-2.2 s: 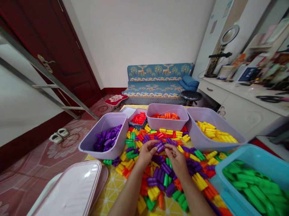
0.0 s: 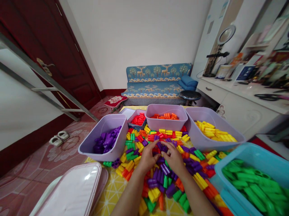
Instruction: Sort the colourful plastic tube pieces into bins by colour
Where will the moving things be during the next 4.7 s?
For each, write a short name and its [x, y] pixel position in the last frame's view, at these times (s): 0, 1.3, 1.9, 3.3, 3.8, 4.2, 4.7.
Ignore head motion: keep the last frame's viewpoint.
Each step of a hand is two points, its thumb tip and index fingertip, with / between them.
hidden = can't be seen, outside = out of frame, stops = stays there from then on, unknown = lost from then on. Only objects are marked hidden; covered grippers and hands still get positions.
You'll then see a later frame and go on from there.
purple tube piece: hidden hidden hidden hidden [151, 150] [158, 147] [159, 148]
left hand: [160, 155]/[160, 141] [158, 157]/[166, 144] [164, 180]/[166, 148] [116, 130]/[120, 126] [155, 154]/[156, 147] [159, 149]/[156, 143] [158, 148]/[157, 144]
right hand: [164, 152]/[161, 142] [161, 154]/[159, 150] [163, 167]/[162, 152] [163, 152]/[163, 146] [164, 153]/[164, 144] [165, 153]/[164, 143] [167, 154]/[163, 145]

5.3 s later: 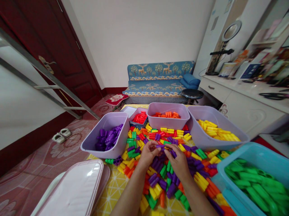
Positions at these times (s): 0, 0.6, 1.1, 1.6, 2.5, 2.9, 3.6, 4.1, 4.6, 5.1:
purple tube piece: [161, 148] [116, 126] hidden hidden hidden hidden hidden hidden hidden hidden
red tube piece: hidden hidden hidden hidden hidden hidden hidden [167, 146] [174, 146] [169, 149]
left hand: [163, 149]/[158, 146] [122, 131]/[109, 128] [122, 132]/[105, 132] [165, 161]/[160, 141] [162, 161]/[166, 141] [162, 154]/[161, 138] [157, 145]/[155, 138] [159, 146]/[157, 139] [158, 146]/[158, 140] [163, 151]/[160, 144]
right hand: [166, 150]/[165, 146] [166, 150]/[164, 148] [167, 149]/[165, 147] [168, 152]/[167, 143] [164, 153]/[164, 140] [163, 153]/[163, 141] [167, 152]/[168, 140] [167, 149]/[168, 141] [173, 147]/[173, 143] [166, 149]/[166, 147]

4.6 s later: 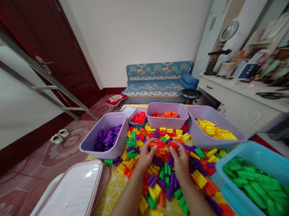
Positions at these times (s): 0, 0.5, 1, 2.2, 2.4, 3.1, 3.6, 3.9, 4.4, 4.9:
red tube piece: [156, 145] [156, 146] hidden [157, 143] [158, 143] [140, 126] hidden hidden hidden hidden
red tube piece: [173, 145] [168, 149] [166, 147] [166, 147] [166, 147] [164, 146] [164, 145] [161, 146] [161, 146] [141, 129]
left hand: [157, 146]/[157, 140] [162, 150]/[159, 144] [160, 149]/[160, 143] [155, 144]/[157, 142] [155, 143]/[156, 140] [141, 127]/[140, 127] [164, 145]/[163, 137] [162, 148]/[162, 144] [160, 145]/[161, 146] [142, 130]/[141, 129]
right hand: [172, 146]/[172, 142] [165, 149]/[165, 146] [167, 148]/[165, 146] [165, 149]/[164, 146] [165, 149]/[164, 144] [165, 149]/[165, 145] [165, 149]/[166, 145] [165, 149]/[165, 146] [166, 147]/[164, 146] [165, 148]/[163, 147]

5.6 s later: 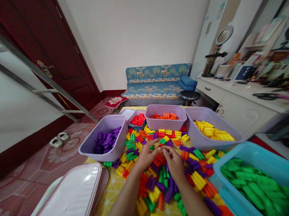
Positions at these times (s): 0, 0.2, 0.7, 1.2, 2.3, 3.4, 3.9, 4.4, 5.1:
orange tube piece: hidden hidden hidden hidden [154, 146] [159, 148] [160, 148] hidden hidden
left hand: [160, 148]/[160, 140] [166, 158]/[165, 147] [164, 157]/[164, 148] [161, 157]/[162, 144] [151, 145]/[152, 142] [158, 149]/[158, 147] [155, 147]/[156, 146] [155, 147]/[157, 146] [158, 149]/[156, 139]
right hand: [164, 150]/[162, 149] [171, 147]/[169, 145] [186, 153]/[190, 149] [167, 153]/[167, 144] [163, 150]/[162, 143] [162, 151]/[162, 147] [162, 147]/[162, 144] [171, 144]/[172, 139] [167, 146]/[163, 142]

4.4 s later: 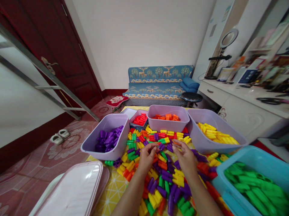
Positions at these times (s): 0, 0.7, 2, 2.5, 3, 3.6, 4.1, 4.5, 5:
green tube piece: hidden [161, 145] [165, 149] [170, 147] hidden hidden hidden hidden hidden
purple tube piece: hidden hidden hidden hidden hidden hidden [164, 149] [160, 147] [158, 147]
yellow tube piece: hidden hidden hidden hidden hidden [172, 153] [169, 148] [167, 149] [168, 151]
orange tube piece: hidden hidden hidden hidden hidden [170, 158] [172, 158] [171, 159] [172, 164]
left hand: [157, 148]/[158, 147] [160, 150]/[158, 139] [161, 151]/[160, 149] [161, 150]/[163, 150] [158, 149]/[160, 148] [160, 150]/[162, 147] [167, 159]/[162, 142] [162, 152]/[158, 144] [158, 148]/[156, 142]
right hand: [174, 145]/[174, 140] [169, 147]/[165, 143] [169, 150]/[169, 150] [171, 150]/[170, 149] [180, 147]/[177, 145] [165, 156]/[166, 148] [174, 151]/[171, 142] [174, 151]/[170, 142] [172, 150]/[169, 144]

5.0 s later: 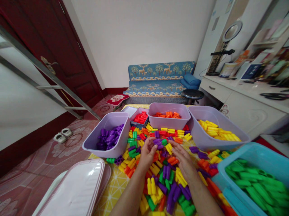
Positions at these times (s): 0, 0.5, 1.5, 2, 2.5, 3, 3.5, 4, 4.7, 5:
orange tube piece: hidden hidden hidden hidden [164, 150] [165, 152] [166, 148] [169, 135] hidden hidden
left hand: [158, 145]/[156, 140] [157, 144]/[157, 138] [116, 130]/[117, 124] [161, 166]/[164, 148] [159, 152]/[168, 142] [162, 154]/[165, 151] [162, 152]/[164, 155] [163, 150]/[167, 151] stops
right hand: [173, 148]/[170, 141] [166, 151]/[164, 149] [167, 150]/[165, 148] [165, 153]/[164, 147] [167, 154]/[168, 142] [168, 155]/[163, 147] [168, 151]/[166, 147] [173, 137]/[171, 134] [179, 138]/[176, 129] [183, 136]/[182, 129]

